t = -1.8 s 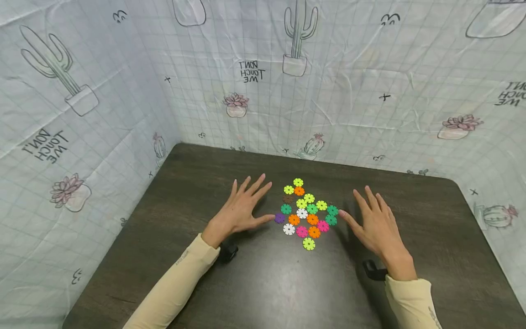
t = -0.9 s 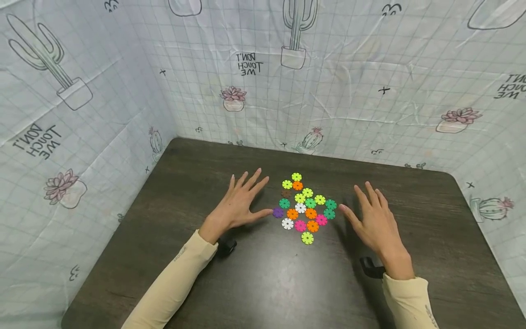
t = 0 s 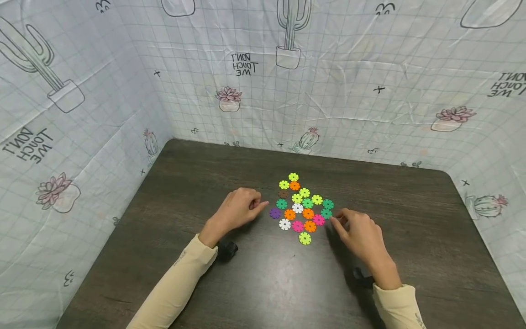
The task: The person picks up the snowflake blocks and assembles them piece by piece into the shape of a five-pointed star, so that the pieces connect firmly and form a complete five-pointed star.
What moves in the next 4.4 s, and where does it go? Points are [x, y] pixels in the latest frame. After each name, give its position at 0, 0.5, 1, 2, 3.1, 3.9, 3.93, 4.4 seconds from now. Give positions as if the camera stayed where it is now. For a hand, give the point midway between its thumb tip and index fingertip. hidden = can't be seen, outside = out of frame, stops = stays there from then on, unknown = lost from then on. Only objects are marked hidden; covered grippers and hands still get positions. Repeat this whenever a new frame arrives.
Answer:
purple snowflake block: [275, 213] [275, 213] [275, 213] [273, 212] [287, 205] stops
yellow snowflake block: [305, 238] [305, 238] [305, 239] [312, 225] [302, 207] [300, 210] stops
left hand: [269, 207] [285, 213] [288, 214] [285, 213] [297, 209] stops
right hand: [340, 220] [316, 238] [314, 241] [321, 226] [313, 205] [312, 208] stops

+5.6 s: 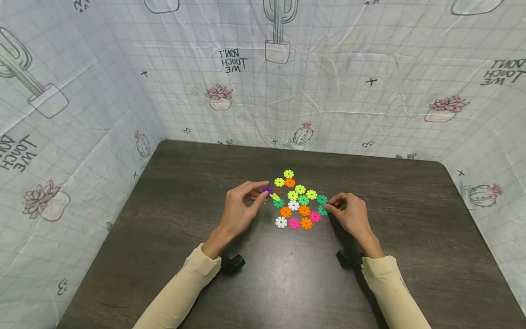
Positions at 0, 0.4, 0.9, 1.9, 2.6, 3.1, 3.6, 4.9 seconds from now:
purple snowflake block: [268, 190] [269, 190] [267, 188] [276, 197] [281, 203] [282, 206] hidden [259, 206]
yellow snowflake block: [275, 196] [276, 196] [275, 195] [284, 199] [288, 200] [288, 203] hidden [266, 211]
green snowflake block: [322, 210] [323, 210] [325, 208] [303, 199] [292, 203] [292, 207] [292, 210] [266, 204]
left hand: [278, 189] [279, 190] [278, 189] [286, 199] [292, 205] [293, 207] [294, 209] [269, 203]
right hand: [336, 204] [335, 207] [335, 209] [314, 198] [305, 202] [305, 204] [305, 206] [324, 216]

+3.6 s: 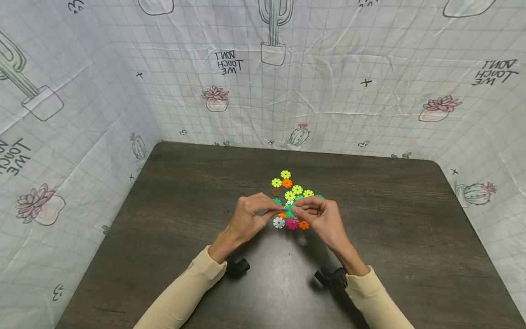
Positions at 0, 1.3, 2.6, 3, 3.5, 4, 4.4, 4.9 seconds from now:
green snowflake block: [289, 210] [264, 205] [261, 208] [261, 207] [261, 205] [261, 204] [261, 204] hidden
pink snowflake block: hidden [313, 217] [324, 214] [326, 215] [326, 213] [324, 212] [318, 211] [304, 211]
left hand: [291, 209] [267, 204] [281, 210] [290, 222] [291, 227] [291, 226] [291, 220] [293, 212]
right hand: [302, 206] [321, 216] [334, 212] [335, 213] [335, 212] [333, 210] [327, 210] [315, 208]

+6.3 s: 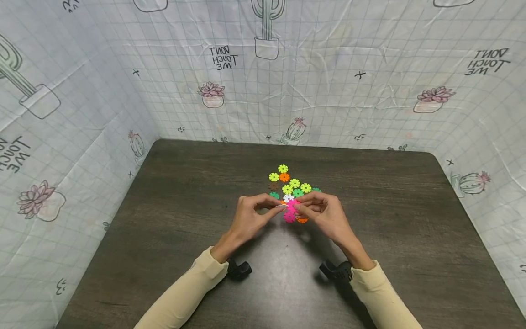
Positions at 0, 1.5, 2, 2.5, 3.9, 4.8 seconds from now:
pink snowflake block: [292, 207] [289, 207] [283, 200] [285, 199] [288, 207] [288, 209]
white snowflake block: [282, 207] [281, 204] [275, 199] [276, 196] [282, 202] [284, 207]
orange snowflake block: [302, 219] [302, 219] [301, 217] [307, 213] [294, 204] [294, 208]
left hand: [292, 207] [291, 206] [285, 201] [286, 198] [291, 205] [293, 208]
right hand: [304, 205] [309, 203] [309, 215] [316, 212] [306, 202] [304, 204]

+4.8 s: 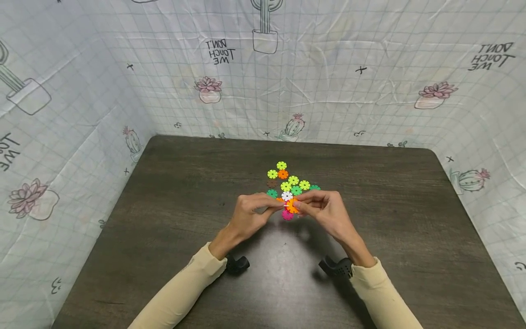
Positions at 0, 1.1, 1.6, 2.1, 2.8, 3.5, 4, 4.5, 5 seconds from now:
pink snowflake block: [287, 207] [287, 213] [286, 213] [284, 214] [284, 216] [275, 226] [267, 225] hidden hidden
white snowflake block: [282, 206] hidden hidden hidden hidden [268, 219] [262, 218] hidden hidden
orange snowflake block: [293, 207] [292, 209] [291, 209] [287, 210] [285, 211] [275, 219] [270, 217] hidden hidden
orange snowflake block: [296, 200] [296, 200] [296, 200] [296, 200] [296, 200] [296, 200] [298, 200] [302, 202] [312, 201]
left hand: [292, 207] [291, 208] [292, 208] [289, 209] [288, 210] [279, 216] [272, 214] [288, 211] [300, 216]
right hand: [302, 202] [302, 206] [301, 206] [298, 207] [295, 207] [305, 201] [307, 202] [314, 201] [322, 198]

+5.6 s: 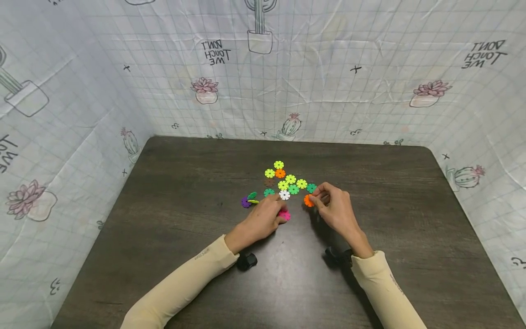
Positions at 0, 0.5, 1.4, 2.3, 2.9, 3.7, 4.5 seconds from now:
orange snowflake block: [309, 201] [307, 200] [302, 201] [293, 202] stops
pink snowflake block: [284, 216] [283, 215] [284, 209] [284, 205] stops
left hand: [296, 216] [294, 213] [296, 209] [294, 206] stops
right hand: [320, 197] [318, 197] [312, 198] [305, 201] stops

